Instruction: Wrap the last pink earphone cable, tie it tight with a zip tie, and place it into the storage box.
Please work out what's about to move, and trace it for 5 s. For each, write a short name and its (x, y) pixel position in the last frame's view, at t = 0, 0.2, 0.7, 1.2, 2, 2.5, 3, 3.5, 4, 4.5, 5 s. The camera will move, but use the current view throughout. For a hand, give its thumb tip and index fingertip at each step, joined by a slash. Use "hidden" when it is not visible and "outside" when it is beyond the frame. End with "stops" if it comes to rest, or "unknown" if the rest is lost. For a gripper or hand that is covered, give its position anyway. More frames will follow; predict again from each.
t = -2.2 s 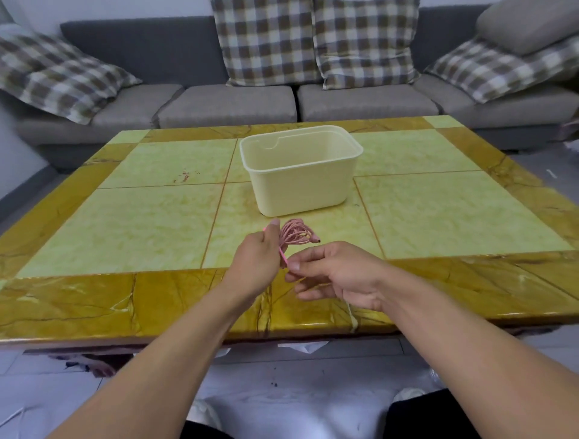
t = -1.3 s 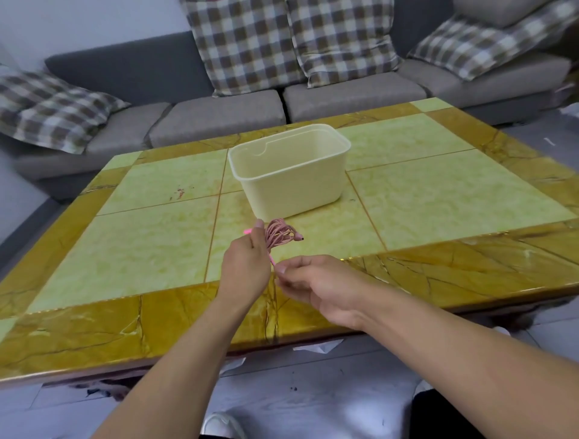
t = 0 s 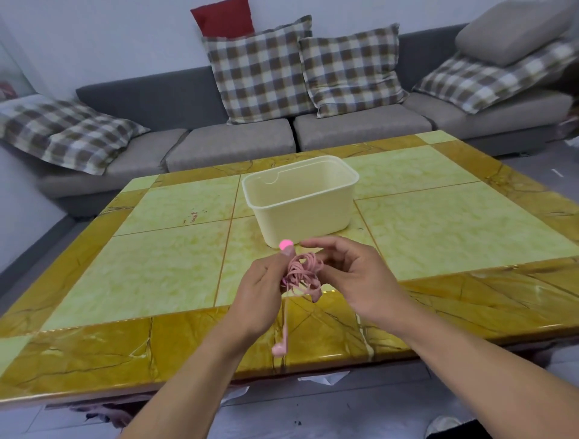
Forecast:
pink coiled earphone cable: (301, 273) (305, 281) (294, 288) (289, 287) (324, 315) (321, 306) (316, 281) (312, 285) (309, 279) (313, 277) (292, 267)
bright pink zip tie: (286, 245) (293, 251) (301, 272) (306, 275) (309, 283) (319, 289) (320, 264) (316, 274) (311, 267) (319, 274) (307, 262)
left hand: (288, 247)/(316, 282) (298, 258)/(319, 290) (303, 289)/(292, 305) (297, 291)/(278, 299) (324, 294)/(315, 314) (334, 309)/(325, 310) (322, 280)/(316, 275) (303, 268)/(317, 276) (307, 271)/(318, 266) (319, 277)/(330, 271) (310, 262)/(312, 256)
right hand: (307, 263)/(301, 248) (310, 268)/(302, 253) (309, 277)/(299, 268) (304, 278)/(299, 280) (310, 285)/(307, 283) (310, 294)/(318, 296) (318, 262)/(315, 266) (317, 272)/(312, 273) (313, 269)/(310, 262) (322, 276)/(316, 267) (311, 273)/(309, 261)

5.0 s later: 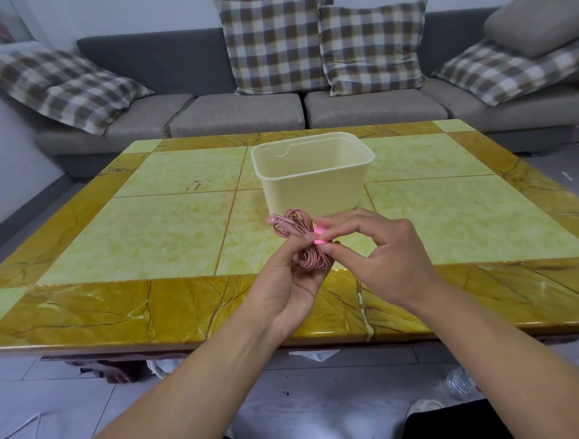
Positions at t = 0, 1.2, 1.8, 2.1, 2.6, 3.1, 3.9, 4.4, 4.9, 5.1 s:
pink coiled earphone cable: (303, 240) (315, 242) (307, 241) (320, 251) (320, 242) (318, 247) (319, 251) (310, 233) (309, 230) (307, 234)
bright pink zip tie: (319, 235) (328, 236) (315, 257) (324, 266) (323, 254) (323, 260) (332, 257) (312, 239) stops
left hand: (323, 235)/(325, 230) (312, 237)/(331, 239) (312, 243)/(303, 238) (308, 240)/(324, 242) (302, 243)/(305, 234) (308, 244)/(304, 243) (325, 270)/(319, 242) (305, 246)/(304, 231) (301, 241)/(301, 232) (291, 231)/(301, 231)
right hand: (322, 247)/(321, 235) (329, 243)/(327, 225) (322, 250)/(322, 236) (320, 240)/(311, 218) (326, 235)/(327, 233) (328, 239)/(324, 236) (330, 242)/(330, 240) (334, 232)/(333, 224) (346, 217)/(344, 219) (343, 216)/(343, 214)

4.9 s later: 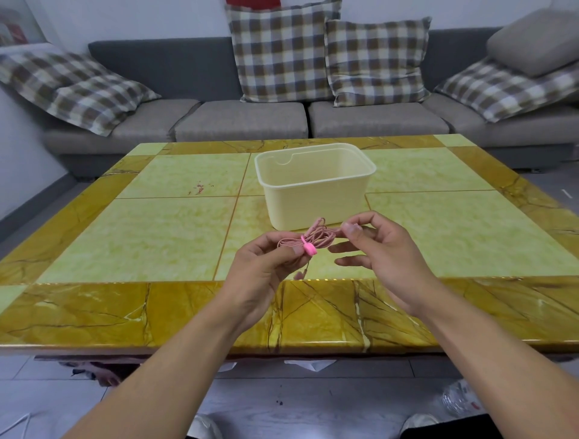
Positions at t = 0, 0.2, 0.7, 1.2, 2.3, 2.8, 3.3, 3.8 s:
pink coiled earphone cable: (309, 239) (307, 243) (313, 256) (348, 210) (321, 207) (290, 221) (269, 242) hidden
bright pink zip tie: (309, 248) (310, 247) (316, 262) (348, 207) (321, 208) hidden hidden hidden
cream plastic storage box: (315, 186) (315, 186) (315, 186) (315, 186) (315, 210) (304, 211) (304, 206) (290, 207)
left hand: (301, 250)/(301, 241) (291, 240)/(301, 240) (294, 247)/(302, 241) (279, 201)/(283, 210) (261, 252)/(263, 252) (246, 253)/(243, 256) (246, 246)/(246, 247) (241, 204)/(241, 215)
right hand: (346, 227)/(344, 229) (343, 227)/(343, 224) (310, 282)/(308, 239) (354, 199)/(335, 202) (323, 194)/(322, 200) (288, 214)/(292, 212) (265, 233)/(280, 231) (301, 189)/(309, 193)

